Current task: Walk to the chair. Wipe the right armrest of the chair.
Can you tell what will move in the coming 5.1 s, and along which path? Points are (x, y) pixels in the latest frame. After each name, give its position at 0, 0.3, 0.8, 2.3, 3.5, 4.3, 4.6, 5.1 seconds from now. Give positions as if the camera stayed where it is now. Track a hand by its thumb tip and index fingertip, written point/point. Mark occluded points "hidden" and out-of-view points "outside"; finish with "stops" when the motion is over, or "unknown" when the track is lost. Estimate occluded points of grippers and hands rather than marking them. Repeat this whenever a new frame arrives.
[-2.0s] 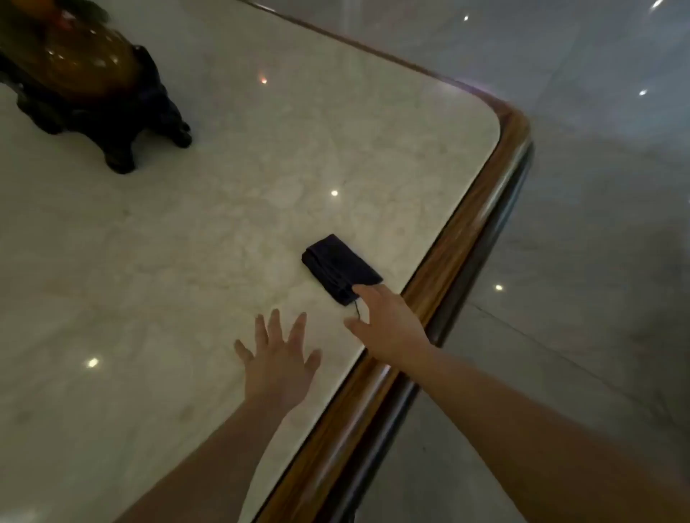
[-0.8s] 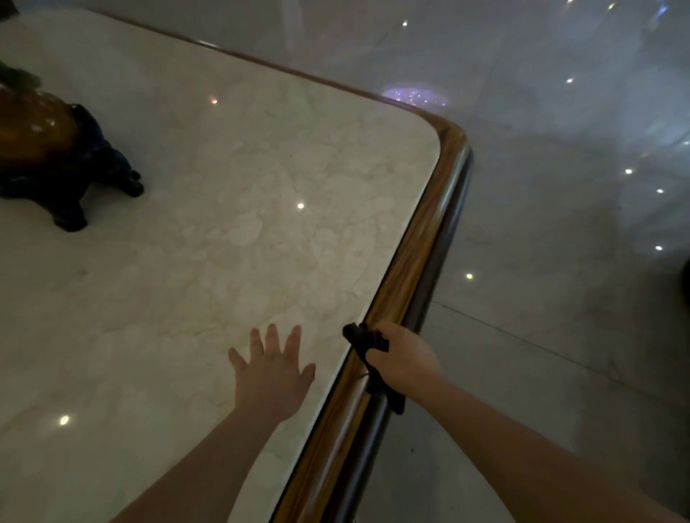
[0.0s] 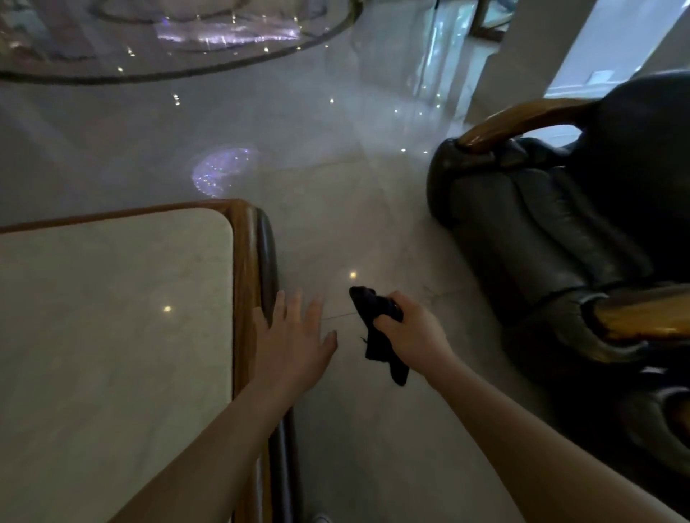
dark folded rag: (378, 332) (527, 341) outside outside outside outside outside outside
left hand: (334, 326)/(318, 288) (461, 321)/(444, 278) outside/(689, 315) outside outside stops
right hand: (379, 317)/(381, 316) (519, 326)/(517, 320) outside outside outside outside outside outside

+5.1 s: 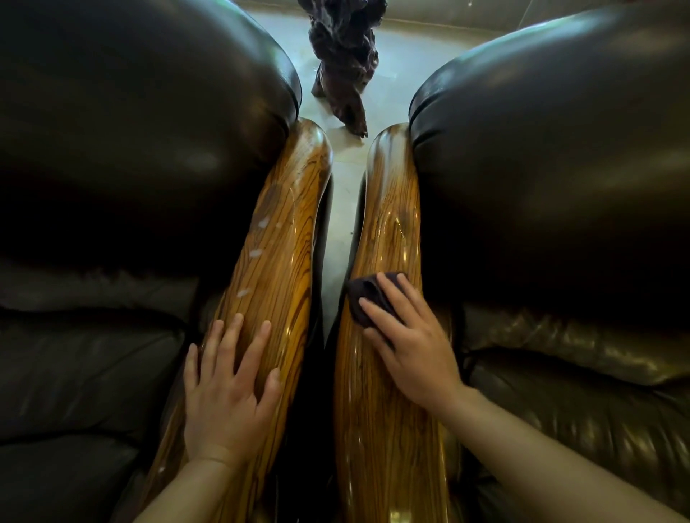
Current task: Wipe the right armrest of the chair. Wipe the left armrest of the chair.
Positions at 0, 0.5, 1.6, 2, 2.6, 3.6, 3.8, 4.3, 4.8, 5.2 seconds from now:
dark folded rag: (374, 298) (364, 258) (385, 268) (375, 220) (368, 243) (378, 354) (305, 296) (243, 317) (274, 259) (253, 281)
left hand: (273, 371)/(263, 324) (272, 371)/(264, 323) (272, 370)/(264, 324) (272, 371)/(262, 324) (272, 371)/(263, 325) (248, 380)/(245, 336) (247, 381)/(242, 339) (232, 384)/(217, 347) (243, 386)/(234, 344) (241, 386)/(235, 345)
right hand: (368, 327)/(363, 298) (351, 274)/(345, 266) (369, 299)/(377, 251) (352, 236)/(354, 219) (346, 258)/(345, 254) (355, 386)/(340, 365) (311, 299)/(297, 285) (241, 347)/(231, 321) (270, 274)/(268, 251) (249, 305)/(240, 285)

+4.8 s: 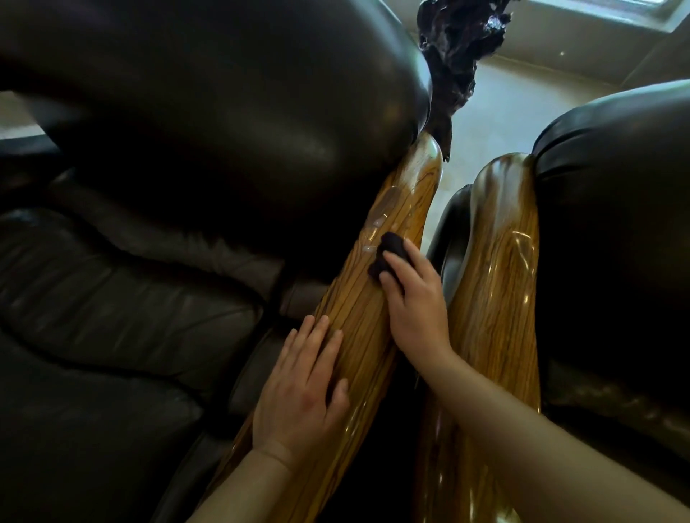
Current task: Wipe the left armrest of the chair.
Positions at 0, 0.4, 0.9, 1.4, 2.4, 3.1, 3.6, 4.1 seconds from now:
dark folded rag: (392, 259) (369, 275) (383, 261) (415, 209) (396, 198) (391, 200) (382, 225) (370, 242)
left hand: (341, 377)/(336, 332) (339, 376)/(337, 334) (371, 311)/(358, 272) (374, 308)/(365, 271) (371, 308)/(366, 273) (366, 310)/(364, 280) (364, 312)/(361, 294) (345, 318)/(341, 306)
right hand: (387, 273)/(387, 250) (362, 298)/(354, 277) (378, 279)/(375, 261) (406, 210)/(419, 191) (400, 209)/(388, 194) (384, 213)/(380, 193) (380, 243)/(366, 229) (365, 255)/(354, 237)

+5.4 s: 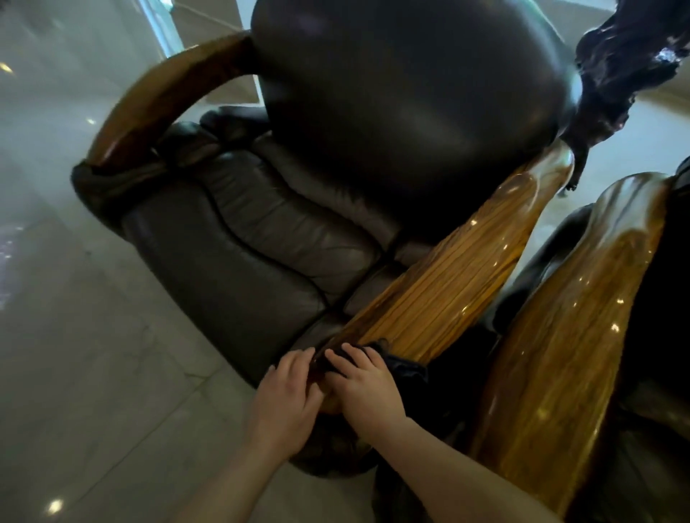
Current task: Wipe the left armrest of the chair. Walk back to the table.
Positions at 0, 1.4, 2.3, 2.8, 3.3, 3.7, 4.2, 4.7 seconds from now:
dark folded rag: (372, 366) outside hidden hidden hidden hidden hidden outside
left hand: (314, 377)/(311, 346) outside unknown
right hand: (337, 401)/(326, 381) outside unknown

